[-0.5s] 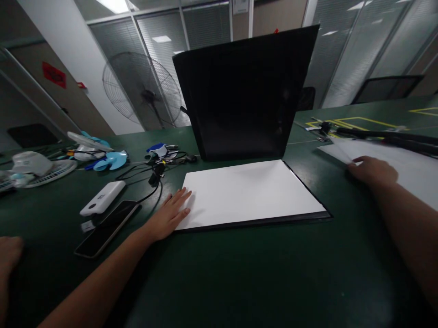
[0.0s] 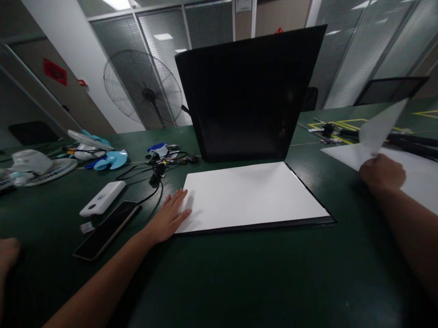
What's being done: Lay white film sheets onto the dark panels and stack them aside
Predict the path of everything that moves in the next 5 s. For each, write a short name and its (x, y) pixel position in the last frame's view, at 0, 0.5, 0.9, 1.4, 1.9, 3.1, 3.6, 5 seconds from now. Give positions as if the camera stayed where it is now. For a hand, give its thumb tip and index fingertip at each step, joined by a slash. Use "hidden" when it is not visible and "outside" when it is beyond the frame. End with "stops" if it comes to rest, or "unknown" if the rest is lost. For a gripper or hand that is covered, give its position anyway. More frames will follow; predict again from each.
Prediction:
translucent white film sheet: (383, 129) (321, 136) (277, 200) (253, 200) (246, 199) hidden hidden hidden
translucent white film sheet: (417, 175) (417, 175) (417, 175) (417, 175) (402, 171) (242, 201) stops
translucent white film sheet: hidden hidden hidden hidden hidden (394, 180) (394, 180) (408, 175)
left hand: (189, 211)/(188, 192) (186, 213)/(184, 194) (180, 209)/(182, 192) (187, 217)/(190, 198) (191, 218)/(190, 201) (188, 215)/(184, 192) (181, 217)/(181, 190) (188, 218)/(190, 200)
right hand: (370, 160)/(374, 161) (285, 185)/(282, 174) (271, 227)/(256, 217) (321, 181)/(314, 167) (378, 184)/(385, 188) (275, 233)/(258, 207) (293, 201)/(288, 185) (372, 183)/(358, 166)

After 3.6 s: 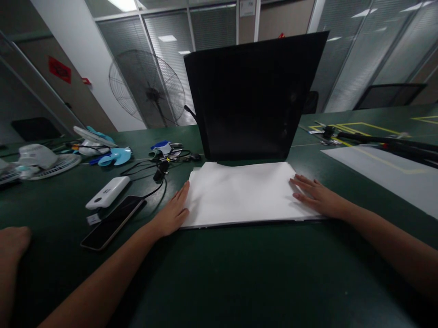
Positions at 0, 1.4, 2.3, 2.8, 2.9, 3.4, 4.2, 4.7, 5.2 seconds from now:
translucent white film sheet: (390, 173) (402, 169) (261, 189) (249, 192) (248, 193) (247, 193) (244, 192) (242, 189) (246, 183)
left hand: (188, 209)/(188, 183) (195, 209)/(196, 193) (190, 201)/(190, 184) (190, 202)/(193, 188) (189, 202)/(193, 189) (195, 206)/(194, 191) (177, 208)/(194, 192) (178, 207)/(193, 191) (178, 216)/(193, 187)
right hand: (295, 195)/(290, 181) (370, 179)/(358, 164) (276, 221)/(259, 210) (284, 199)/(284, 177) (292, 193)/(296, 176) (284, 223)/(274, 191) (278, 217)/(268, 197) (288, 213)/(277, 209) (294, 207)/(281, 204)

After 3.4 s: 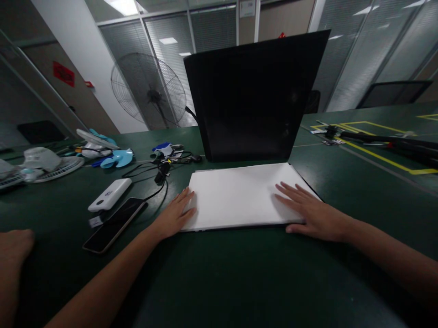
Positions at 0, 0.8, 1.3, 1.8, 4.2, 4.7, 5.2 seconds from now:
dark flat panel: hidden hidden hidden (242, 212) hidden hidden (288, 232)
translucent white film sheet: (248, 196) (245, 195) (243, 192) (247, 186) hidden hidden (405, 177)
left hand: (196, 209)/(195, 193) (178, 211)/(195, 194) (178, 210)/(193, 193) (179, 219)/(194, 190) (270, 215)/(272, 199) (274, 204)/(300, 189) (261, 280)/(276, 232)
right hand: (286, 226)/(276, 193) (280, 220)/(270, 199) (290, 217)/(279, 212) (296, 210)/(283, 208) unknown

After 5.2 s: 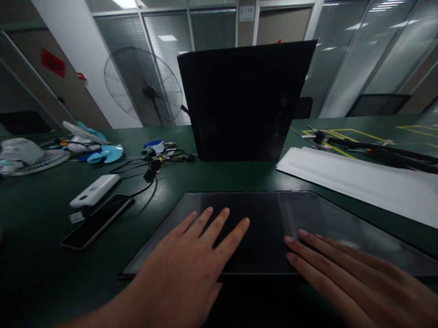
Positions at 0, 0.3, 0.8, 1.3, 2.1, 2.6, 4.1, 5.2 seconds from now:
dark flat panel: (264, 228) (225, 203) (218, 192) (218, 192) (218, 192) (218, 192) hidden hidden
translucent white film sheet: hidden hidden hidden hidden (332, 172) (332, 172) (280, 195) (234, 192)
translucent white film sheet: (366, 179) (366, 179) (339, 172) (343, 175) (271, 199) (237, 202) (195, 194) hidden
left hand: (232, 272)/(250, 226) (209, 250)/(214, 208) (185, 210)/(189, 193) (178, 204)/(175, 191) (185, 209)/(188, 193) (186, 218)/(185, 188) (182, 202)/(183, 191) (182, 205)/(181, 190)
right hand: (318, 294)/(279, 266) (259, 234)/(247, 222) (301, 173)/(301, 171) (300, 173)/(300, 170) (250, 239)/(231, 221) (252, 221)/(248, 201) (250, 224)/(243, 213) (265, 202)/(273, 186)

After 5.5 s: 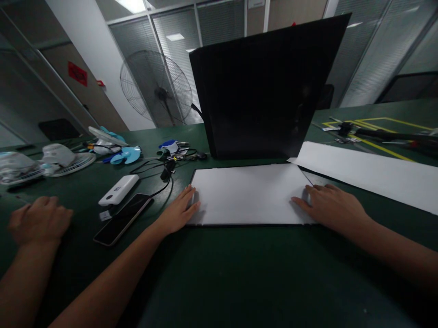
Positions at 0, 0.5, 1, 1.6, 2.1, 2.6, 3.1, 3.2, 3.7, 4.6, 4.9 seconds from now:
translucent white film sheet: (376, 172) (376, 172) (376, 172) (376, 172) (376, 172) (380, 160) (342, 144) (336, 137) (258, 204) (248, 200) (248, 198)
left hand: (200, 204)/(197, 190) (194, 201)/(191, 190) (195, 203)/(191, 191) (196, 203)/(191, 191) (195, 202)/(190, 192) (194, 203)/(189, 192) (193, 201)/(190, 192) (193, 201)/(191, 192) (197, 200)/(188, 186) (195, 197)/(194, 191) (195, 200)/(194, 192)
right hand: (294, 199)/(306, 198) (297, 195)/(303, 189) (298, 225)/(284, 191) (305, 232)/(282, 200) (328, 176)/(331, 164) (362, 173)/(361, 173) (347, 163)/(357, 167) (333, 168)/(341, 169) (275, 269)/(251, 226) (285, 230)/(301, 207) (284, 227)/(301, 211)

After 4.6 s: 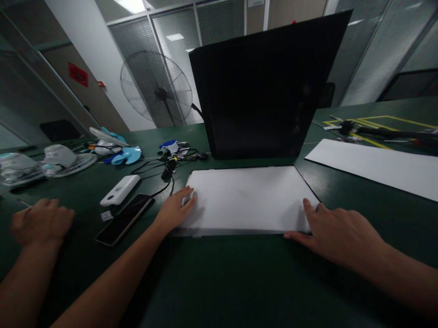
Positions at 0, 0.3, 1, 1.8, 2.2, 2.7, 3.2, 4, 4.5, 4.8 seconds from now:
opaque white film sheet: (376, 167) (376, 167) (394, 174) (370, 191) (356, 195) (270, 198) (255, 195) (249, 197) stops
left hand: (195, 197)/(194, 191) (195, 200)/(195, 192) (195, 202)/(195, 192) (195, 201)/(194, 191) (195, 200)/(191, 188) (203, 208)/(196, 189) (194, 202)/(195, 190) stops
right hand: (286, 230)/(302, 207) (285, 227)/(302, 210) (343, 177)/(345, 176) (310, 193)/(305, 184) (313, 213)/(307, 212) (293, 196)/(292, 175) (309, 182)/(318, 175) (286, 238)/(266, 210) (290, 235)/(274, 234) (292, 241)/(277, 240)

